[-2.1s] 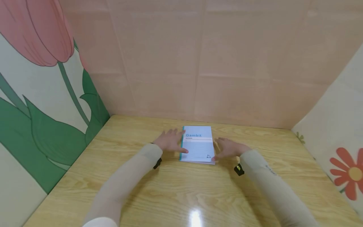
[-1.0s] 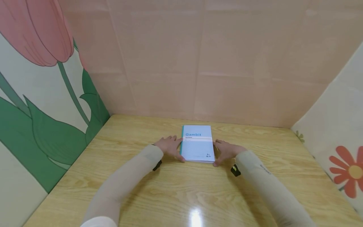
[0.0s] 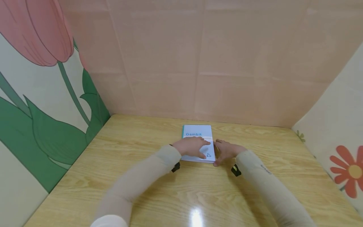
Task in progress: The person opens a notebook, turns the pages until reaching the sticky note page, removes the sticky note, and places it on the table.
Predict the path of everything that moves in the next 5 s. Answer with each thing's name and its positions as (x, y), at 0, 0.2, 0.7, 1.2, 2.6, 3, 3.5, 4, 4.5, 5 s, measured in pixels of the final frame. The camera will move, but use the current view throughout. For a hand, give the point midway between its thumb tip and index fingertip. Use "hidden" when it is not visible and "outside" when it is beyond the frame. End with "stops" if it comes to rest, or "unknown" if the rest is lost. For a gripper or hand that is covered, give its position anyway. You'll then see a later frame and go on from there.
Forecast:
light blue notebook: (198, 143) (198, 143) (198, 143) (198, 143) (193, 142) (189, 141) (183, 141) stops
left hand: (215, 151) (218, 156) (219, 159) (219, 159) (185, 131) (173, 132) (162, 140) (158, 146) stops

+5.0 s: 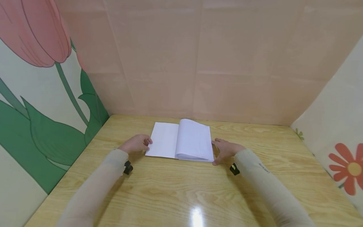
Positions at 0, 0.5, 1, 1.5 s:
left hand: (157, 147) (157, 139) (179, 128) (202, 144)

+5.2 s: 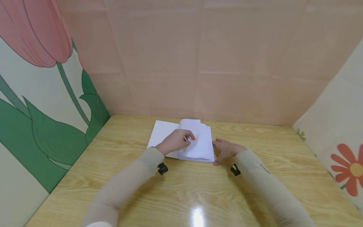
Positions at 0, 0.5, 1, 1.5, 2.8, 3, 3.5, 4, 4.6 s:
left hand: (198, 142) (182, 134) (166, 139) (161, 146) (159, 153) (159, 153) (159, 149) (179, 133) (206, 145)

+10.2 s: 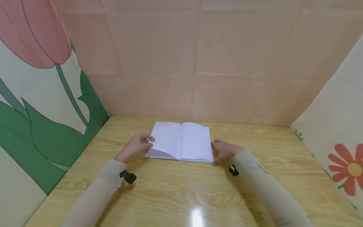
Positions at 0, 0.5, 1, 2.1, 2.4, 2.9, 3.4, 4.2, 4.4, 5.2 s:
left hand: (160, 143) (157, 148) (156, 152) (155, 153) (155, 153) (168, 136) (199, 135) (206, 155) stops

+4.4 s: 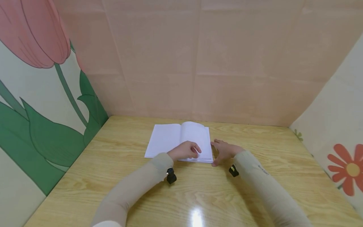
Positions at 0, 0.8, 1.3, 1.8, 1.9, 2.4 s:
left hand: (206, 156) (207, 156) (208, 148) (207, 152) (206, 152) (204, 144)

